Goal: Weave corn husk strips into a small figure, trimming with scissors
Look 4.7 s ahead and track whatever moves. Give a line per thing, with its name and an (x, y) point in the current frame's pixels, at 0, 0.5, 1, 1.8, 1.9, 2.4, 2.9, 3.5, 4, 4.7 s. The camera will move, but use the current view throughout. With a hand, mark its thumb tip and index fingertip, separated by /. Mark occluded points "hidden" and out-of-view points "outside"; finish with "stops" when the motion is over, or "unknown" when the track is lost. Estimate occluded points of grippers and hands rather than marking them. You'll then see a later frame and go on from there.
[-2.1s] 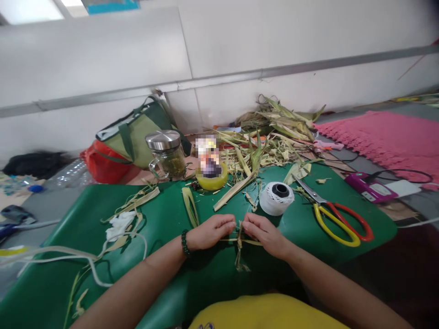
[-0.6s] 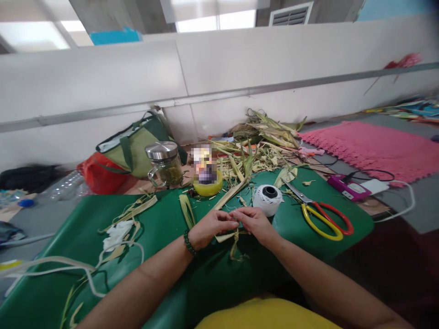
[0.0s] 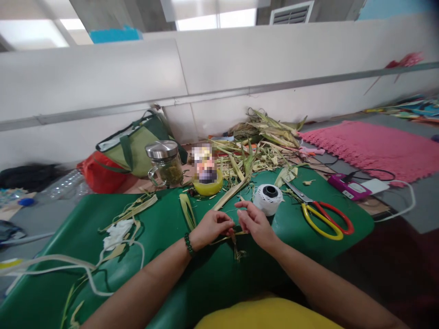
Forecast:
left hand: (239, 224)/(233, 230) (238, 223)/(232, 229) (237, 220)/(229, 228) (227, 213)/(224, 220) (227, 212)/(223, 219) (218, 207)/(217, 202) (225, 223)/(233, 214) (228, 221)/(228, 228) (224, 222)/(226, 226) (231, 221)/(226, 227)
right hand: (237, 210)/(236, 207) (235, 215)/(229, 198) (252, 220)/(244, 214) (226, 223)/(221, 223) (226, 223)/(221, 224) (230, 219)/(234, 226) (230, 220)/(234, 226) (229, 219)/(228, 223) (230, 220)/(230, 227) (230, 220)/(232, 228)

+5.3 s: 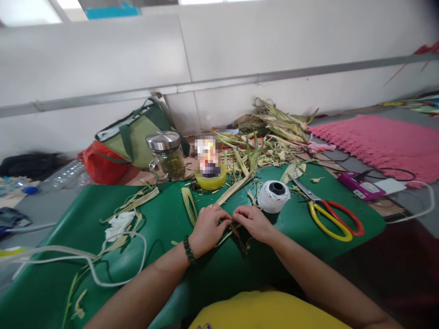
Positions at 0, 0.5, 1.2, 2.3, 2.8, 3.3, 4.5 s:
corn husk figure: (234, 231) (236, 236) (233, 233) (231, 231) (230, 237) (236, 241) (236, 238)
left hand: (231, 221)/(231, 223) (237, 228)/(230, 225) (230, 218)/(230, 223) (229, 221)/(223, 230) (228, 219)/(220, 230) (243, 230)/(234, 206) (232, 228)/(234, 234)
right hand: (233, 215)/(236, 224) (233, 216)/(235, 225) (232, 215)/(237, 224) (240, 209)/(249, 219) (234, 210)/(246, 220) (231, 224)/(235, 228) (252, 204)/(248, 195)

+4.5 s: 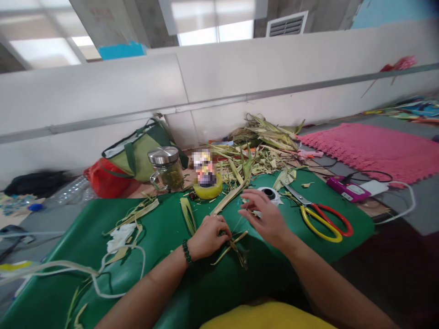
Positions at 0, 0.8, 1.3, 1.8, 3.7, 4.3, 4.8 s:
corn husk figure: (233, 244) (231, 239) (228, 236) (226, 238) (225, 239) (227, 237) (222, 236)
scissors with red and yellow handles: (312, 209) (316, 212) hidden hidden hidden hidden (286, 260)
left hand: (229, 235)/(232, 241) (225, 233)/(229, 235) (227, 227)/(227, 233) (228, 227)/(224, 233) (218, 186)/(220, 179) (230, 234)/(226, 236) (227, 234)/(229, 236)
right hand: (243, 209)/(241, 201) (333, 226)/(326, 210) unknown

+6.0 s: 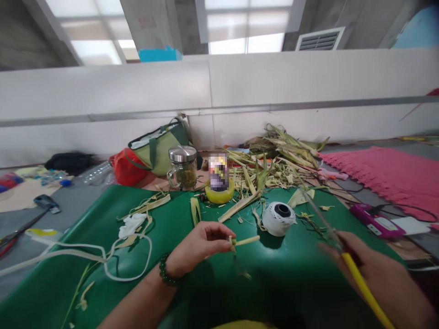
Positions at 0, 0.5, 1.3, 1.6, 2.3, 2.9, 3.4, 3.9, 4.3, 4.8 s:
corn husk figure: (233, 245) (218, 227) (235, 231) (231, 232) (238, 231) (235, 236) (233, 233) (233, 234) (236, 232) (226, 228)
scissors with red and yellow handles: (341, 249) (324, 234) (332, 240) stops
left hand: (237, 247)/(235, 240) (222, 223)/(218, 222) (235, 237)/(231, 220) (237, 233)/(233, 232) (243, 255)/(243, 252) (233, 244)/(234, 247) (235, 248)/(227, 246) (237, 254)/(234, 251) (241, 256)/(232, 249) (236, 242)/(229, 242)
right hand: (322, 247)/(328, 246) (328, 236)/(324, 234) (244, 227)/(250, 224) (236, 223)/(244, 225) (237, 222)/(242, 225) (237, 228)/(238, 227) (232, 241)/(233, 220) (232, 238)/(235, 224) (234, 233)/(238, 220) (238, 236)/(239, 229)

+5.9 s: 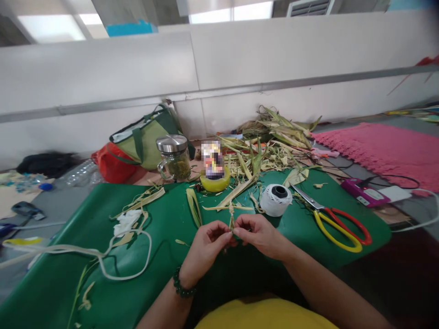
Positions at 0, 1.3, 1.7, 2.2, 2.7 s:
corn husk figure: (231, 216) (225, 219) (234, 219) (226, 228) (225, 231)
left hand: (238, 233)/(233, 236) (235, 234)/(229, 231) (233, 233)/(236, 227) (230, 225)/(235, 226) (234, 229)/(233, 232)
right hand: (229, 231)/(237, 236) (230, 228)/(234, 234) (235, 228)/(234, 238) (231, 239)/(234, 241) (240, 224)/(241, 230)

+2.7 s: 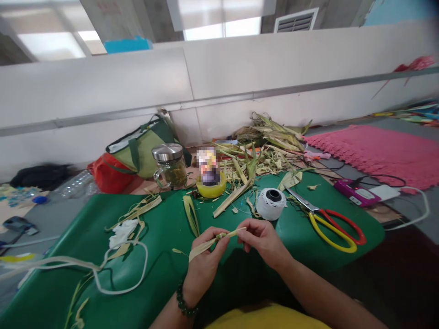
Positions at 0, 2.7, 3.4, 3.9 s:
corn husk figure: (222, 238) (216, 239) (224, 247) (222, 241)
scissors with red and yellow handles: (321, 216) (280, 266) (285, 236) (265, 241)
left hand: (230, 235)/(230, 238) (228, 240)/(223, 245) (230, 243)/(230, 250) (225, 242)/(223, 244)
right hand: (235, 230)/(237, 236) (300, 322)/(257, 271) (264, 246)/(265, 234) (283, 288)/(248, 241)

